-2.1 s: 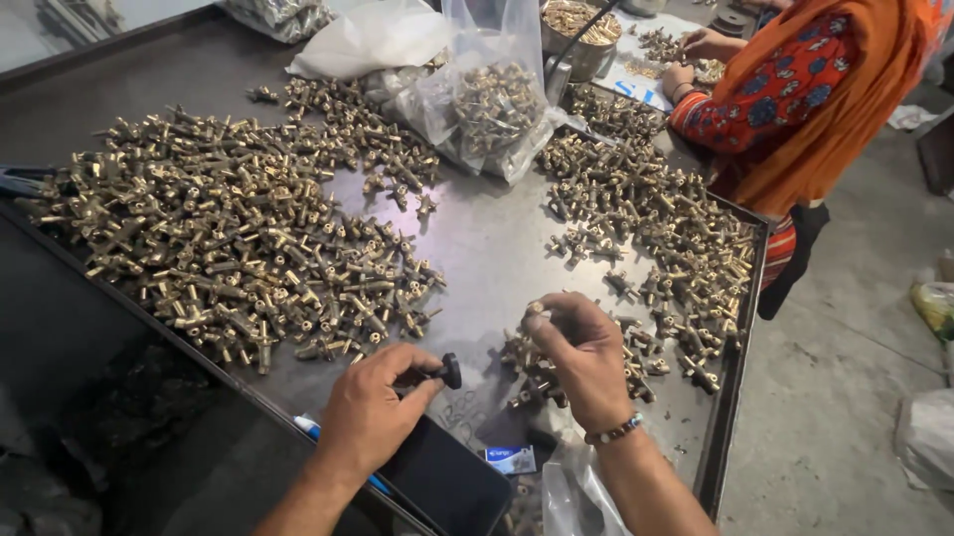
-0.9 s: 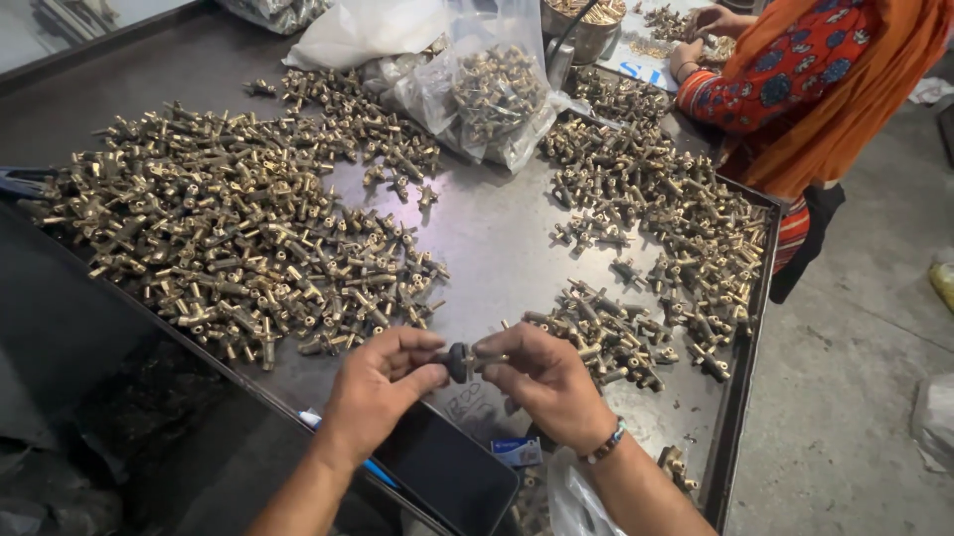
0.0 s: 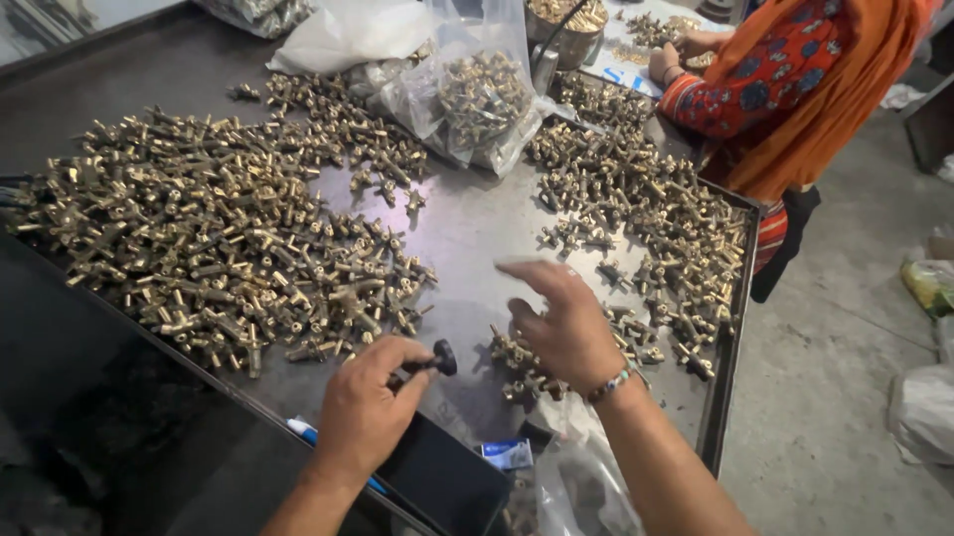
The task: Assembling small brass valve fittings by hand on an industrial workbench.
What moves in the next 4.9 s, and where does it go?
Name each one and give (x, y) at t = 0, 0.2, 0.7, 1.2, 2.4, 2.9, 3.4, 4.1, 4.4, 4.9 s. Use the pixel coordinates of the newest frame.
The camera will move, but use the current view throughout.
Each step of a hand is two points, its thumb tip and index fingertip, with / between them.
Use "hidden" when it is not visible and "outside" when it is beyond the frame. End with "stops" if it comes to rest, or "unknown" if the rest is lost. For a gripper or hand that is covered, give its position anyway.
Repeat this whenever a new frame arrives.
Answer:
brass valve fitting: hidden (505, 339) (503, 322) (474, 352) hidden hidden hidden hidden hidden hidden
brass valve fitting: hidden hidden hidden hidden hidden (508, 353) (501, 336) (482, 335) (474, 358) (473, 370)
right hand: (506, 311)/(499, 266) (491, 345)/(500, 326) (494, 328)/(491, 314) (482, 361)/(475, 346) (510, 327)/(516, 298) (503, 362)/(516, 348) (503, 323)/(506, 313) (495, 339)/(492, 327) (481, 361)/(480, 347) (478, 364)/(479, 357)

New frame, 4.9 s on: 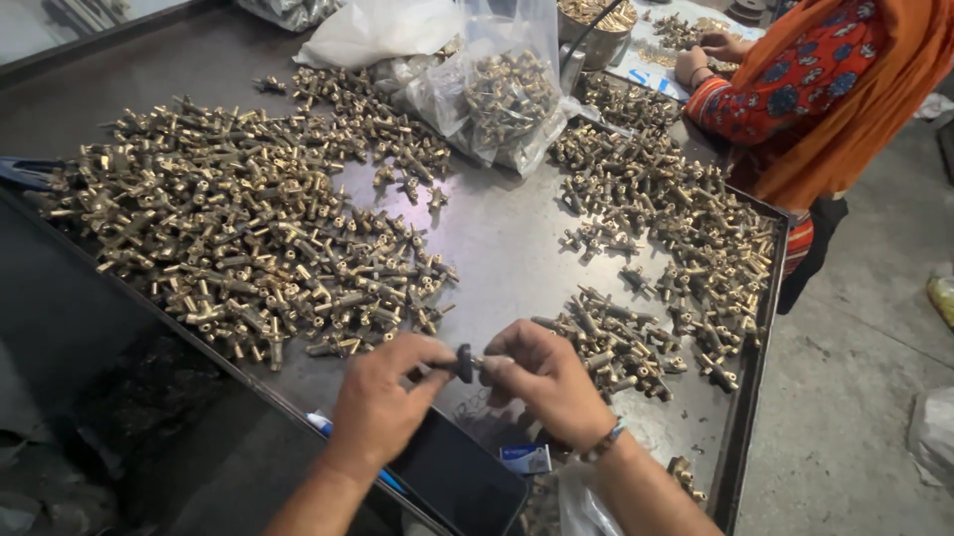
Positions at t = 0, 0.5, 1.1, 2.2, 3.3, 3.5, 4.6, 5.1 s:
black knob tool: (461, 365) (436, 343) (436, 356) (470, 354) (454, 363) (459, 364) (467, 356) (455, 371)
brass valve fitting: hidden hidden (532, 331) (499, 354) hidden hidden hidden hidden
left hand: (449, 376)/(450, 356) (428, 355)/(420, 338) (434, 369)/(424, 352) (455, 364)/(457, 346) (444, 379)/(440, 358) (447, 378)/(443, 358) (455, 375)/(452, 357) (445, 385)/(440, 368)
right hand: (494, 360)/(495, 353) (517, 292)/(518, 236) (531, 347)/(540, 332) (501, 359)/(495, 350) (534, 400)/(534, 380) (511, 370)/(516, 358) (521, 335)/(514, 329) (540, 319)/(547, 306)

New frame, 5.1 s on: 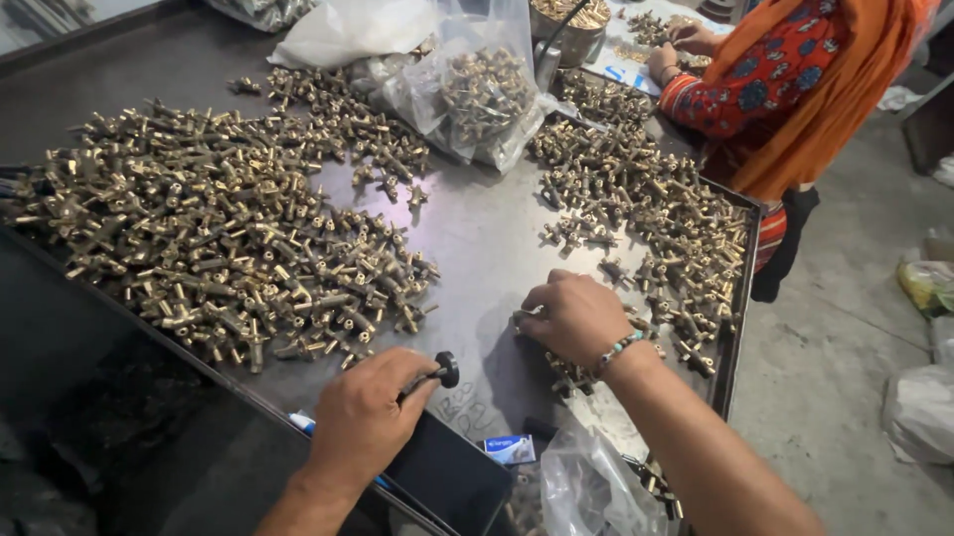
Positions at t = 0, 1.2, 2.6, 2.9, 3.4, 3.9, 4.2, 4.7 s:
black knob tool: (443, 371) (464, 348) (441, 343) (437, 361) (444, 368) (472, 339) (482, 350) (480, 364)
brass valve fitting: (526, 316) (494, 335) (507, 324) hidden hidden hidden hidden hidden
brass valve fitting: hidden hidden hidden hidden (603, 289) (515, 338) (507, 356) (506, 369)
left hand: (433, 384)/(428, 368) (454, 362)/(449, 341) (430, 359)/(424, 343) (426, 376)/(422, 358) (431, 381)/(429, 362) (463, 351)/(458, 331) (472, 364)/(470, 343) (467, 373)/(466, 357)
right hand: (525, 318)/(532, 305) (510, 326)/(497, 330) (506, 317)/(500, 336) (538, 283)/(538, 243) (594, 300)/(599, 289) (535, 345)/(527, 326) (525, 359)/(518, 344) (513, 370)/(509, 360)

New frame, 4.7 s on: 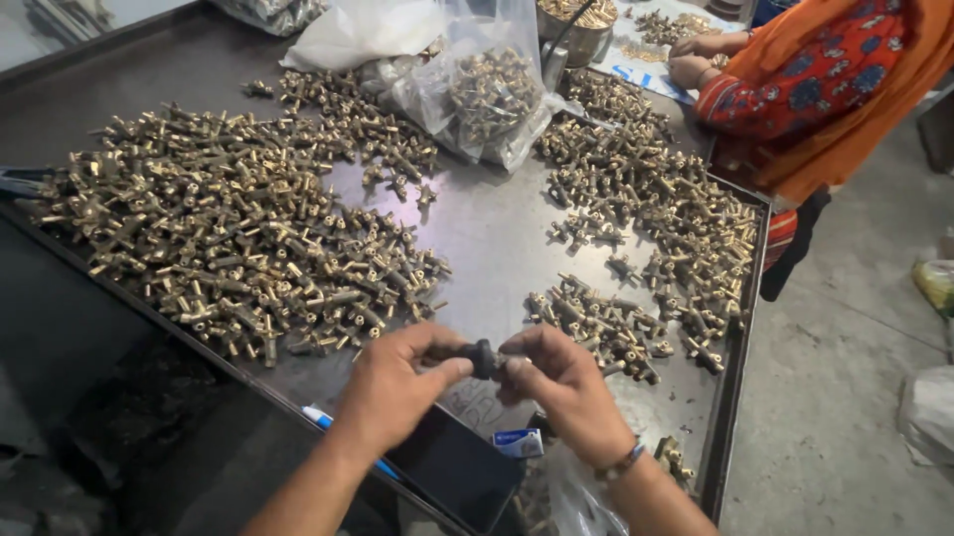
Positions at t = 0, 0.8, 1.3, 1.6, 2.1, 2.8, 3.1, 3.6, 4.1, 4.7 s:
black knob tool: (479, 359) (454, 363) (455, 340) (460, 345) (470, 367) (481, 356) (470, 340) (483, 348) (466, 353) (457, 342)
brass valve fitting: hidden hidden (512, 319) (492, 347) (492, 352) (499, 351) (505, 344) (501, 355) (495, 355) (504, 281)
left hand: (466, 368)/(465, 352) (448, 376)/(440, 361) (445, 353)/(438, 338) (452, 361)/(446, 340) (453, 372)/(453, 367) (468, 370)/(467, 349) (459, 355)/(455, 335) (467, 361)/(468, 337) (451, 358)/(456, 356) (444, 353)/(436, 337)
right hand: (513, 365)/(508, 355) (566, 277)/(577, 259) (528, 326)/(521, 312) (509, 348)/(498, 339) (500, 360)/(496, 345) (514, 347)/(504, 342) (518, 344)/(509, 338) (508, 359)/(501, 346) (501, 367)/(500, 351) (531, 300)/(523, 277)

